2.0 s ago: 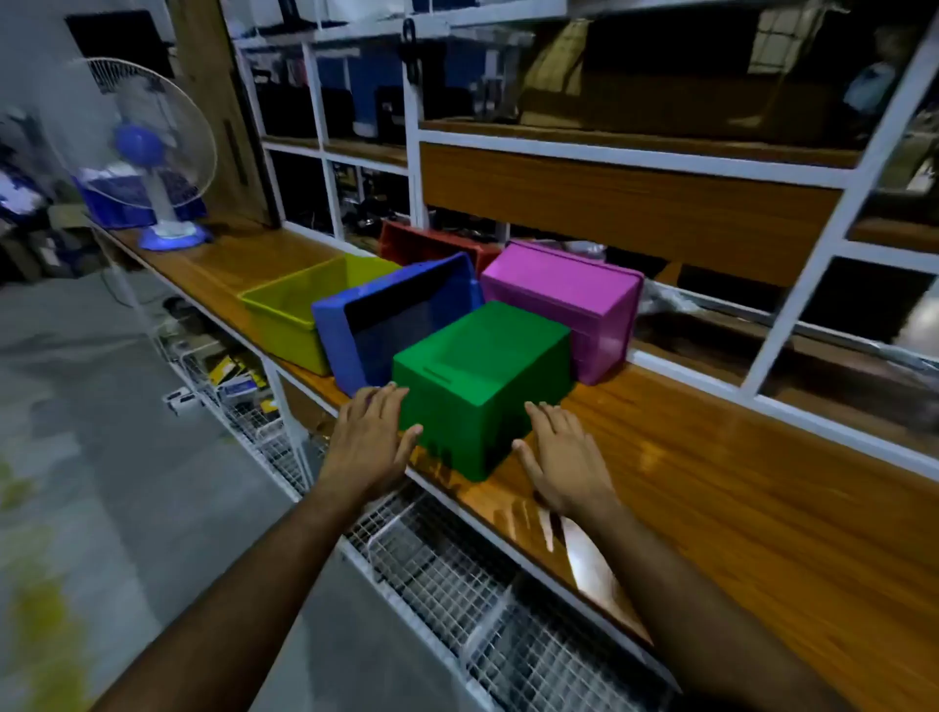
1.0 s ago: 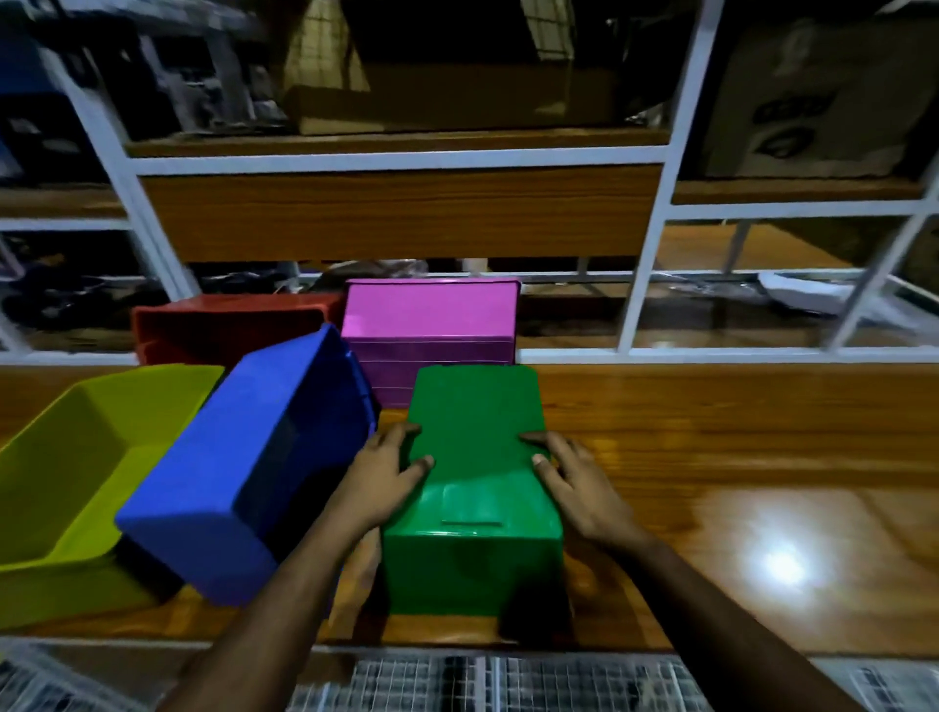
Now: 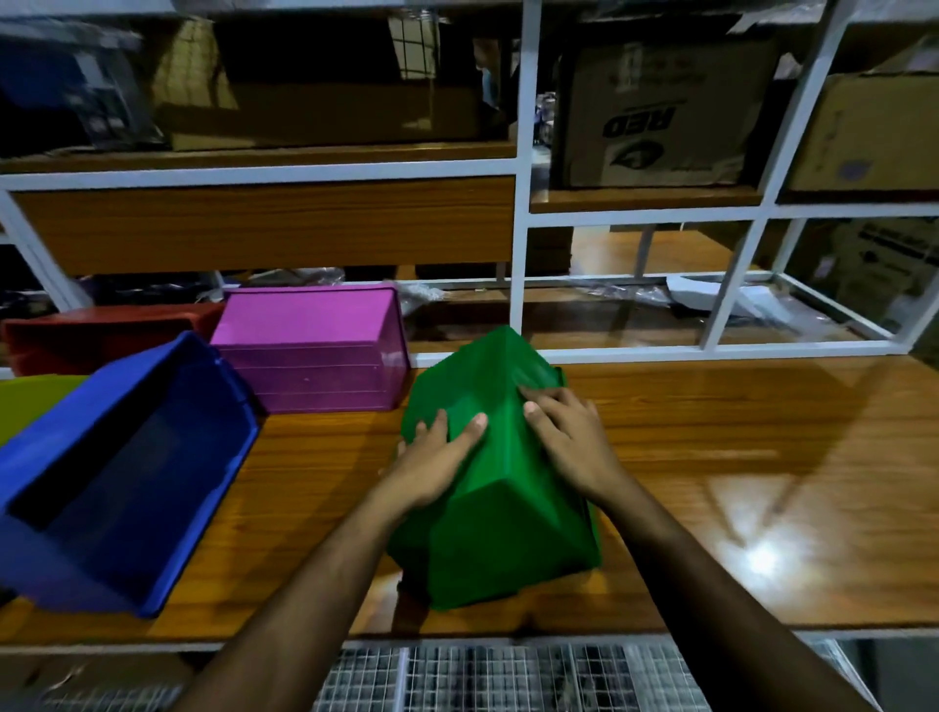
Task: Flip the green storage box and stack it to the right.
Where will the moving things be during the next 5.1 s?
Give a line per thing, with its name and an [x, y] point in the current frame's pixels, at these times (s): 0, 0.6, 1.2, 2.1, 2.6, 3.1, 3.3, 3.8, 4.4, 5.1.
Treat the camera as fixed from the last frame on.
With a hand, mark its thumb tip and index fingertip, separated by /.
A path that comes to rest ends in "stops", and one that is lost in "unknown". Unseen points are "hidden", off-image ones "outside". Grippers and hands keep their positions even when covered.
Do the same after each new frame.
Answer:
green storage box: [496, 473] [470, 457] [458, 470] [439, 482] [453, 548] [448, 551] [436, 515] [448, 467] [556, 516] outside
left hand: [480, 415]/[440, 410] [426, 418]/[432, 396] [425, 428]/[447, 395] [359, 458]/[354, 429] [427, 461]/[444, 423] [405, 445]/[415, 435] [369, 437]/[377, 427] [372, 449]/[371, 438] [462, 467]/[487, 458] outside
right hand: [527, 406]/[520, 390] [511, 399]/[515, 387] [474, 392]/[476, 381] [515, 467]/[514, 452] [498, 460]/[478, 442] [492, 447]/[469, 412] [509, 451]/[499, 418] [523, 460]/[524, 442] [657, 549]/[639, 515] outside

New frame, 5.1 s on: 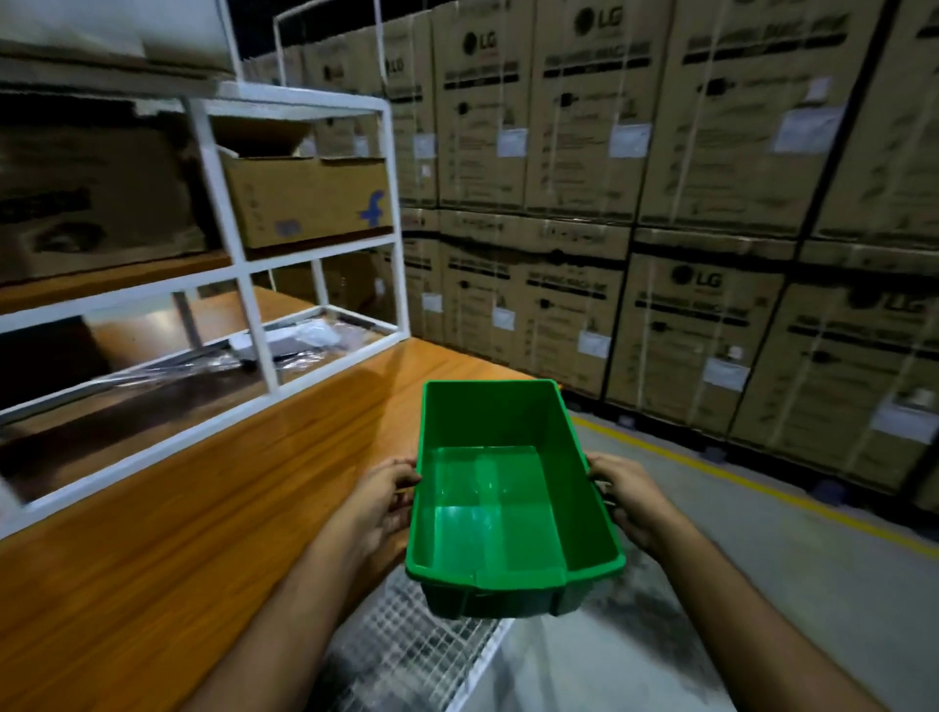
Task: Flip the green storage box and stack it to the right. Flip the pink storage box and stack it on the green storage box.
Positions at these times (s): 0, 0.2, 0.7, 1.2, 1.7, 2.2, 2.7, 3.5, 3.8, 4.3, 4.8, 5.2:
green storage box: [506, 496] [542, 442] [523, 351] [526, 328] [530, 334] stops
left hand: [418, 479]/[430, 465] [461, 437]/[470, 427] [465, 366]/[464, 361] [475, 354]/[474, 343] [480, 360]/[478, 347] [485, 359]/[480, 348] [488, 356]/[480, 348] [491, 361]/[478, 358] [489, 361]/[478, 356] [488, 362]/[477, 359] [476, 355]/[468, 358] [446, 385]/[419, 377]
right hand: [584, 474]/[560, 463] [609, 436]/[586, 421] [564, 352]/[550, 338] [536, 324]/[521, 319] [530, 325]/[518, 324] [530, 327]/[519, 325] [532, 325]/[521, 323] [533, 325]/[521, 321] [534, 325]/[521, 321] [534, 324]/[521, 321] [528, 316]/[517, 310] [479, 334]/[459, 320]

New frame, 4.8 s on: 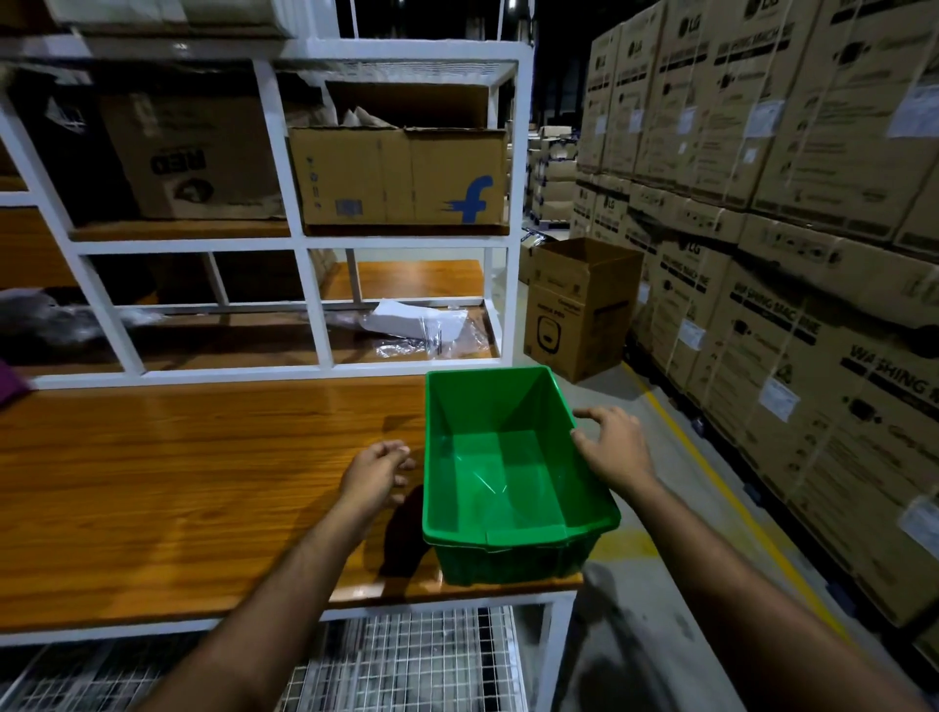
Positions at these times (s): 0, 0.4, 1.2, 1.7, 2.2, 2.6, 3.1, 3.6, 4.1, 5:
pink storage box: [12, 383] [12, 383] [12, 383] [12, 383] [12, 383] outside outside outside outside outside
left hand: [404, 448]/[408, 444] [287, 466]/[281, 436] outside outside outside outside outside outside outside outside
right hand: [574, 431]/[576, 412] [394, 423]/[403, 386] outside outside outside outside outside outside outside outside

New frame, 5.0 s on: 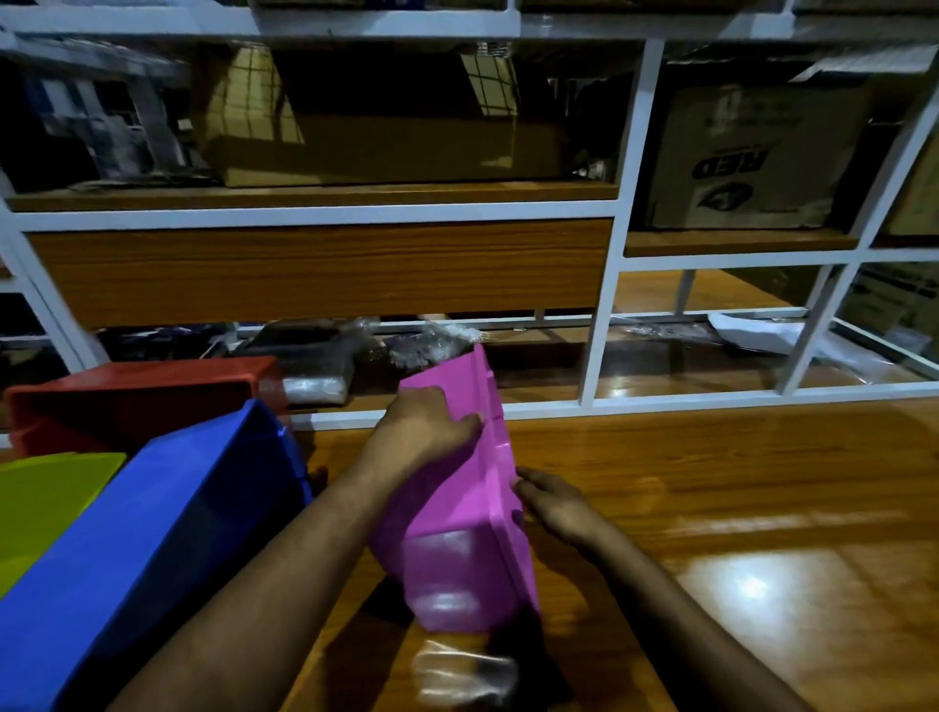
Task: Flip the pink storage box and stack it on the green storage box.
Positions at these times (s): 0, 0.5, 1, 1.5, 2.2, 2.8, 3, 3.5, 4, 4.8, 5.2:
pink storage box: [458, 496] [437, 493] [473, 509] [509, 554] [506, 535] [500, 515] [522, 520] [854, 638] outside outside outside
left hand: [477, 410]/[441, 420] [400, 419]/[392, 405] [389, 490]/[388, 470] [484, 468]/[491, 433] [438, 462]/[437, 464] [408, 479]/[425, 472] [435, 469]/[455, 461] [727, 532]/[763, 523] outside outside outside
right hand: [500, 473]/[507, 471] [520, 502]/[529, 467] [540, 467]/[532, 468] [550, 460]/[528, 451] [554, 468]/[535, 439] [569, 483]/[567, 483] [613, 496]/[600, 490] outside outside outside outside

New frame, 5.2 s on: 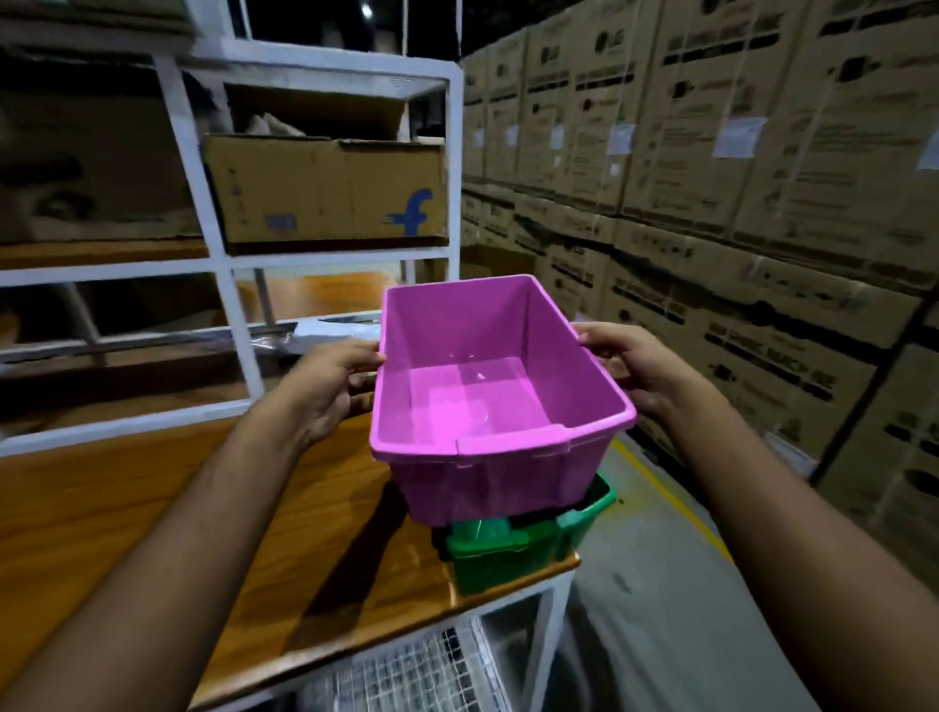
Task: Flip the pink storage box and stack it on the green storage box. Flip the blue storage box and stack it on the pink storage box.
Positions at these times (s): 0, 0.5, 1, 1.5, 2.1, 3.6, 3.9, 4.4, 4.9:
pink storage box: [491, 398] [510, 414] [504, 454] [503, 457] [495, 449] stops
left hand: [384, 361]/[403, 346] [414, 398]/[433, 377] [424, 455]/[439, 440] [424, 461]/[430, 445] [347, 498]/[336, 469] outside outside outside outside
right hand: [580, 345]/[554, 332] [578, 362]/[560, 349] [576, 430]/[557, 411] [573, 430]/[557, 413] [498, 436]/[487, 400] outside outside outside outside

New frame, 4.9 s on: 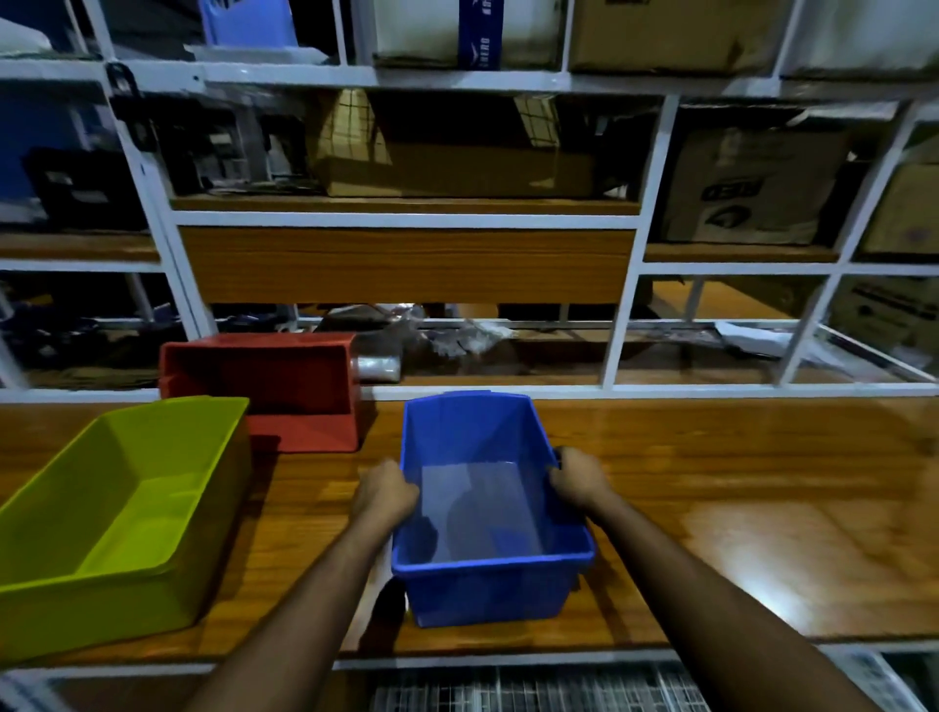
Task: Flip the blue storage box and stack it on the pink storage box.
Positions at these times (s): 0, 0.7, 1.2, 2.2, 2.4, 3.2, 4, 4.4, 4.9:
blue storage box: [484, 506] [518, 560] [511, 528] [473, 514] [479, 524] outside outside outside outside
left hand: [407, 485]/[398, 480] [483, 464]/[495, 446] [439, 456]/[444, 454] [391, 486]/[396, 489] [397, 486]/[405, 488] [845, 471]/[860, 485] outside outside outside
right hand: [548, 470]/[549, 468] [540, 470]/[513, 468] [544, 455]/[533, 428] [546, 477]/[539, 473] [558, 481]/[539, 473] outside outside outside outside

